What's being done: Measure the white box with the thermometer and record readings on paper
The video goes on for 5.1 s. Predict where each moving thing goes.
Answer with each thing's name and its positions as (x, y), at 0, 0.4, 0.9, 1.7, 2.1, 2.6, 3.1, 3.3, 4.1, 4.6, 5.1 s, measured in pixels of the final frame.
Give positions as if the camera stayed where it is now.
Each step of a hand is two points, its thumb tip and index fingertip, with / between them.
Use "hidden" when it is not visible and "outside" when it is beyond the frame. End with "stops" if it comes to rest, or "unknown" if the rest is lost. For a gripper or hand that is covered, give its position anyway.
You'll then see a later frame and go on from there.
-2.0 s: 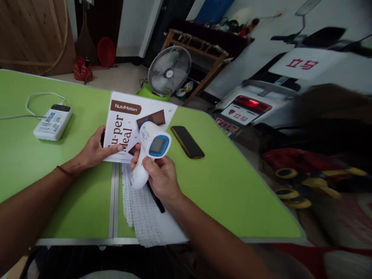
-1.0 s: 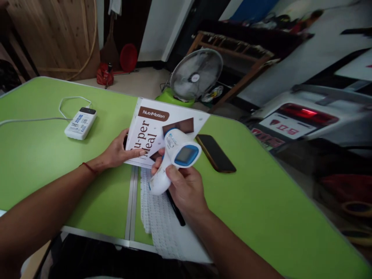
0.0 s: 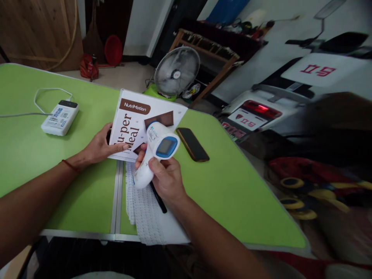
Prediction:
white NutriMotion box: (143, 126) (143, 126) (138, 119) (135, 110) stops
white and blue infrared thermometer: (156, 150) (155, 151) (166, 144) (163, 154) (173, 156) stops
black pen: (159, 200) (159, 200) (159, 200) (159, 200) (163, 185) (181, 175) (171, 168) (170, 165) (179, 168) (177, 168) (176, 169)
left hand: (130, 149)/(124, 131) (130, 148)/(124, 131) (126, 140)/(117, 124) (123, 129)/(104, 104) (157, 187)/(160, 189) (165, 226)/(160, 219) (159, 248)/(165, 213) (164, 255)/(166, 210) (161, 238)/(169, 212) stops
right hand: (147, 160)/(140, 153) (145, 160)/(141, 153) (153, 163)/(152, 155) (165, 165)/(160, 158) (152, 167)/(143, 159) (160, 158)/(148, 160) (150, 157)/(144, 158) (149, 156)/(144, 156) (152, 164)/(153, 167) stops

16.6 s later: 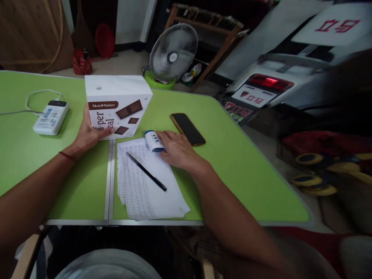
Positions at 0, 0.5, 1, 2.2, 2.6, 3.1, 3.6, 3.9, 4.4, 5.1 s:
white NutriMotion box: hidden (129, 108) (140, 124) (142, 124) (143, 124) (143, 124) (141, 119) (126, 107) stops
white and blue infrared thermometer: (156, 142) (183, 132) (157, 141) (157, 144) (157, 144) (157, 145) (156, 142) (155, 135) (155, 141) (154, 142)
white power bank with cable: (51, 118) (51, 118) (51, 118) (51, 118) (51, 118) (51, 118) (51, 118) (51, 118) (51, 118) (56, 98)
right hand: (162, 149)/(154, 136) (159, 147)/(163, 139) (148, 154)/(142, 156) (148, 158)/(142, 151) (150, 158)/(140, 148) (149, 159)/(140, 147) (142, 158)/(143, 149) (156, 149)/(151, 131) (159, 149)/(153, 142) (157, 148)/(152, 141)

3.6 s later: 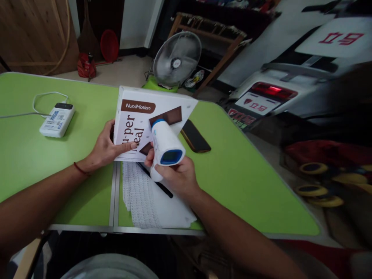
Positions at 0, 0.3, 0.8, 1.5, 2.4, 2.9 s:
white NutriMotion box: (149, 124) (134, 111) (132, 113) stops
white and blue infrared thermometer: (165, 147) (161, 140) (160, 146) stops
white power bank with cable: (58, 120) (58, 120) (58, 120) (62, 99) (63, 92) (64, 93)
left hand: (137, 146)/(125, 124) (124, 134)/(111, 112) (96, 126)/(95, 104) (75, 115)/(50, 90) (79, 112)/(52, 82) (77, 112)/(51, 84)
right hand: (150, 164)/(151, 155) (162, 154)/(157, 136) (164, 154)/(158, 147) stops

